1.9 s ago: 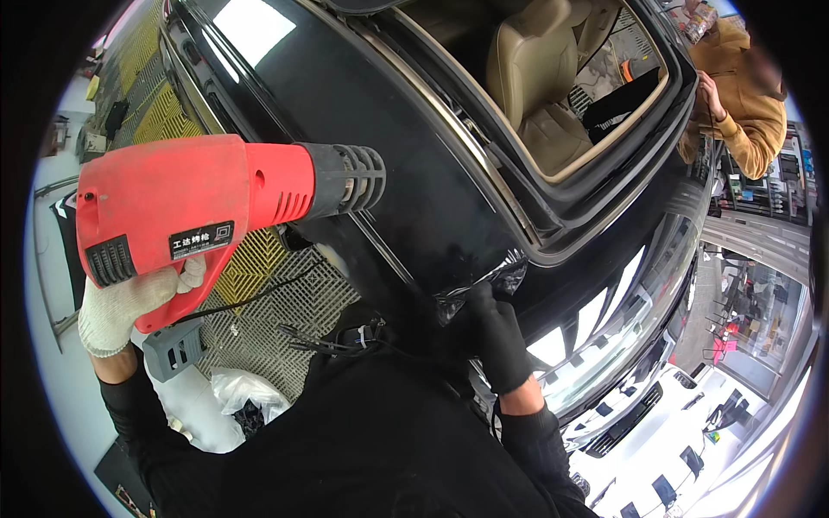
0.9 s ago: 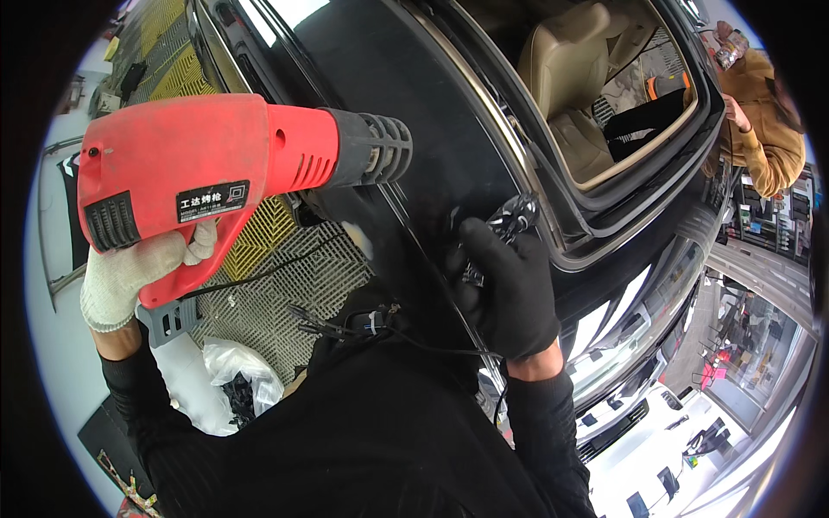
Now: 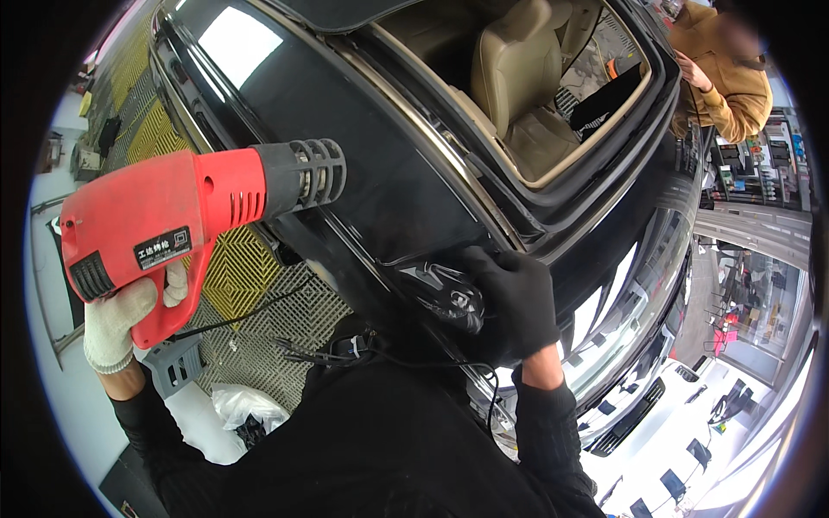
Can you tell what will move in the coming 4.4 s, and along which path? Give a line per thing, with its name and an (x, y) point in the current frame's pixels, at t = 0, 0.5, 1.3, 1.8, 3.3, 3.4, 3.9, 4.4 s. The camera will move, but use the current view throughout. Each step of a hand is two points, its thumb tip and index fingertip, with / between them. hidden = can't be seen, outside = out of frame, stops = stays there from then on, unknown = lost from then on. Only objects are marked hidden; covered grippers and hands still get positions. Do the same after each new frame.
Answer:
red heat gun: (175, 211) (178, 212) (162, 204) (160, 202) (170, 204) (175, 205) (180, 208) (185, 209)
black vinyl wrap film: (440, 290) (451, 282) (439, 277) (417, 258) (397, 252) (393, 240) (428, 233) (402, 209)
left hand: (150, 284)/(163, 248) (147, 291)/(166, 251) (149, 262)/(149, 256) (136, 282)/(140, 242) (156, 282)/(164, 253) (158, 282)/(167, 249) stops
right hand: (481, 266)/(482, 268) (480, 283)/(480, 278) (454, 226)/(449, 251) (391, 190)/(395, 206) (417, 231)/(394, 217) (414, 217)/(391, 204) (450, 233)/(435, 190) (418, 193)/(397, 171)

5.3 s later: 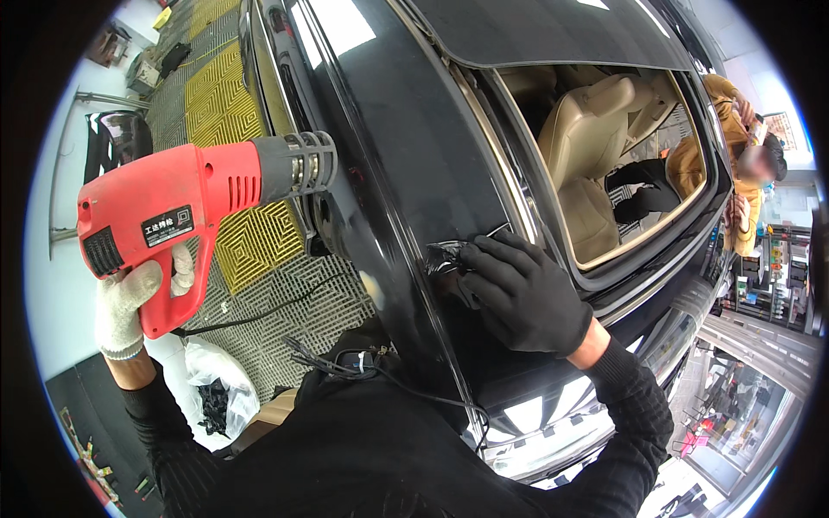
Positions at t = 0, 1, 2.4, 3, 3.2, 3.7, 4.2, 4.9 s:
red heat gun: (179, 198) (218, 188) (216, 135) (191, 141) (182, 134) (190, 144) (193, 116) (205, 115)
black vinyl wrap film: (451, 259) (427, 259) (449, 229) (422, 224) (429, 246) (410, 240) (403, 200) (430, 166)
left hand: (151, 272)/(164, 228) (196, 267)/(201, 236) (168, 217)/(190, 186) (152, 212)/(166, 182) (146, 212)/(161, 177) (158, 217)/(171, 181) (159, 184)/(176, 153) (165, 184)/(182, 149)
right hand: (481, 301)/(466, 268) (437, 247)/(432, 244) (484, 206)/(475, 193) (462, 204)/(440, 179) (456, 233)/(415, 192) (437, 242)/(424, 227) (424, 189)/(412, 181) (459, 187)/(459, 148)

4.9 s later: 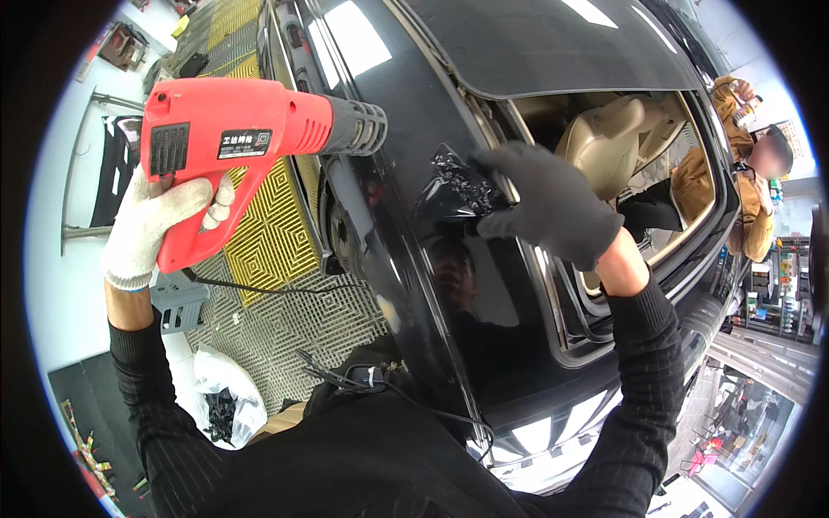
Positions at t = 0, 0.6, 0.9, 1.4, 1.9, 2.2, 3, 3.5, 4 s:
red heat gun: (247, 126) (244, 141) (233, 142) (235, 145) (236, 152) (234, 157) (233, 155) (221, 187) (210, 177)
black vinyl wrap film: (456, 188) (444, 178) (428, 165) (409, 194) (429, 184) (427, 190) (460, 156) (441, 153) (428, 168)
left hand: (206, 186)/(222, 156) (208, 202)/(225, 168) (201, 202)/(216, 167) (207, 204)/(220, 169) (208, 211)/(218, 175) (210, 216)/(221, 181) (206, 212)/(219, 183) (203, 245)/(204, 214) (194, 231)/(201, 202)
right hand: (482, 208)/(482, 171) (485, 155)/(474, 150) (474, 142)/(454, 132) (427, 199)/(430, 175) (432, 185)/(430, 164) (430, 200)/(423, 182) (464, 147)/(464, 128) (416, 108)/(407, 101) (442, 197)/(439, 159)

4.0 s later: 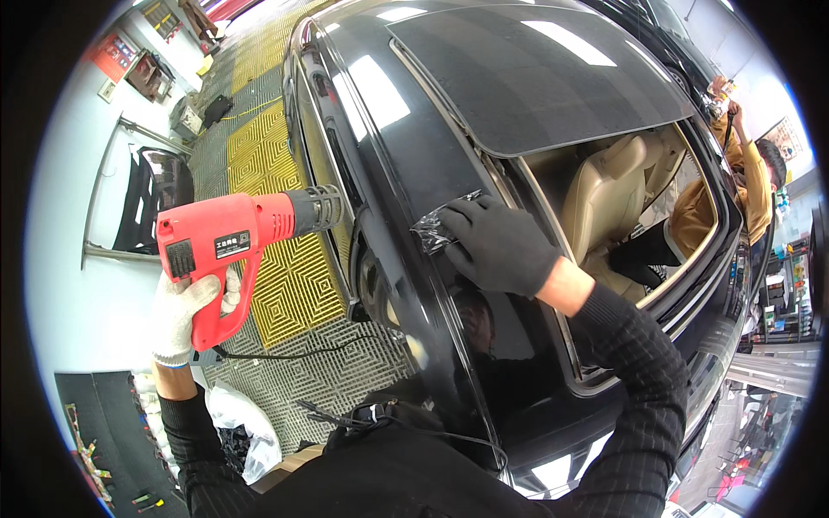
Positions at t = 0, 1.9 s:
red heat gun: (233, 229) (260, 308)
left hand: (217, 279)/(224, 251) (264, 316)/(269, 314)
right hand: (452, 253)/(448, 216) (480, 408)/(521, 386)

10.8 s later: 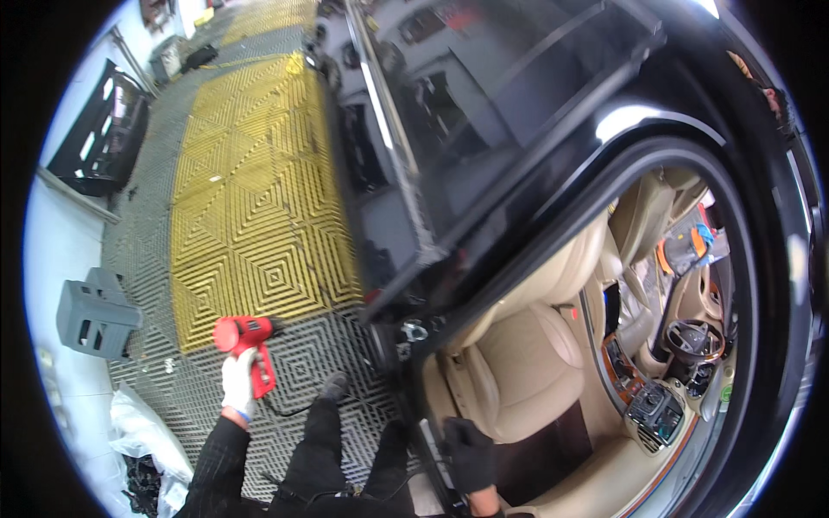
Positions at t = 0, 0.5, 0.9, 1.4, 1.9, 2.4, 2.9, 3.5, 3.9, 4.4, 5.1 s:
red heat gun: (244, 337) (227, 281) (235, 210) (287, 229) (268, 144) (309, 110) (317, 136) (277, 127) (185, 201) (131, 291) (188, 168)
black rear car door: (408, 162) (408, 162) (408, 162) (408, 162) (408, 162) (408, 162) (434, 106) (376, 90) (306, 180) (221, 344) (109, 178)
left hand: (251, 350)/(254, 349) (215, 321)/(213, 298) (181, 266)/(199, 244) (130, 72)/(139, 41) outside outside outside outside outside outside (204, 70)/(204, 94)
right hand: (445, 428)/(448, 418) (221, 389)/(232, 321) (229, 297)/(236, 273) (284, 184)/(298, 186) (291, 121)/(322, 100) (325, 98)/(364, 85) (349, 110)/(377, 105) (285, 124)/(319, 113) (184, 210)/(206, 205) (111, 298)/(112, 307) (175, 171)/(179, 180)

